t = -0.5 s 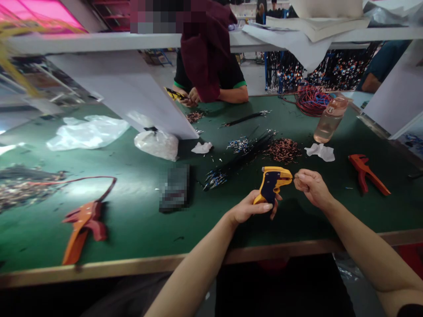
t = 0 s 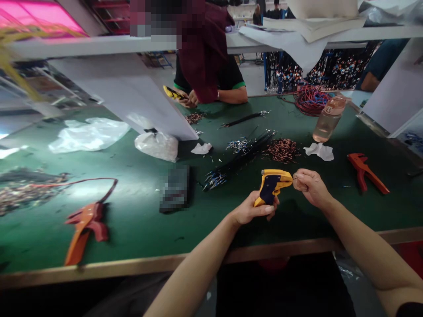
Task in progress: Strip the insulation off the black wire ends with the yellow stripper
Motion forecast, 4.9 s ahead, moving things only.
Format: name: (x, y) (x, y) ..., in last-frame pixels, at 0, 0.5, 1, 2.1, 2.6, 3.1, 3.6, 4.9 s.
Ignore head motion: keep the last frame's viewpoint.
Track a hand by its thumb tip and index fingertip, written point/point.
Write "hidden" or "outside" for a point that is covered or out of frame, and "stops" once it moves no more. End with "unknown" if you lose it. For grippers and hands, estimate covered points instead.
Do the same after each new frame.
yellow and navy wire stripper: (270, 187) (243, 169) (253, 172) (256, 173) (251, 169) (240, 164) (228, 162) (256, 170)
thin black wire: (294, 178) (289, 172) (275, 185) (278, 183) (277, 184) (306, 197) (293, 196) (276, 179)
left hand: (273, 210)/(276, 207) (256, 185)/(262, 183) (259, 193)/(272, 186) (260, 197)/(271, 187) (258, 188)/(266, 178) (251, 178)/(256, 169) (244, 169)/(245, 165) (262, 192)/(270, 180)
right hand: (294, 174)/(302, 185) (290, 173)/(293, 185) (274, 187)/(277, 197) (280, 179)/(279, 179) (276, 190)/(273, 183) (288, 182)/(279, 174) (280, 190)/(274, 187) (277, 174)/(276, 177)

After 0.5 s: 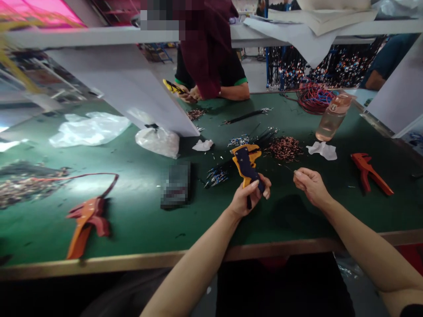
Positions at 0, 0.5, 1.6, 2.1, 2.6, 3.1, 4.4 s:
yellow and navy wire stripper: (247, 167) (257, 170) (259, 171) (254, 167) (243, 162) (231, 159) (259, 168)
thin black wire: (292, 171) (278, 184) (281, 181) (280, 182) (309, 196) (297, 195) (278, 178)
left hand: (259, 183)/(265, 181) (262, 192)/(275, 184) (263, 196)/(274, 185) (261, 186)/(269, 176) (254, 176)/(259, 167) (247, 167)/(248, 163) (265, 191)/(273, 178)
right hand: (294, 172)/(296, 184) (277, 186)/(279, 196) (283, 178)/(281, 178) (279, 189)/(275, 182) (292, 181)/(282, 173) (284, 189)/(277, 186) (280, 173)/(279, 176)

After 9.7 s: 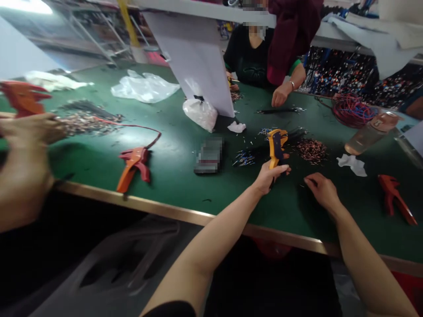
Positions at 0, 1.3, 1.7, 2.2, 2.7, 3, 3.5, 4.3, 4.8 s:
yellow and navy wire stripper: (276, 148) (276, 148) (260, 143) (255, 143) (267, 146) (277, 150) stops
thin black wire: (305, 180) (306, 162) (318, 159) (342, 172) (364, 216) (399, 228) (373, 201) (287, 180) (287, 178)
left hand: (289, 166)/(288, 158) (288, 166)/(288, 157) (274, 154)/(274, 149) (270, 152)/(271, 148) (280, 156)/(281, 151) (289, 162)/(289, 158) (288, 164)/(289, 160) (280, 163)/(287, 159) (280, 163)/(286, 160)
right hand: (306, 179)/(303, 181) (306, 164)/(304, 160) (320, 160)/(315, 161) (341, 171)/(337, 172) (363, 221)/(358, 213) (401, 227)/(395, 223) (376, 200)/(374, 200) (290, 184)/(283, 183) (290, 183)/(285, 178)

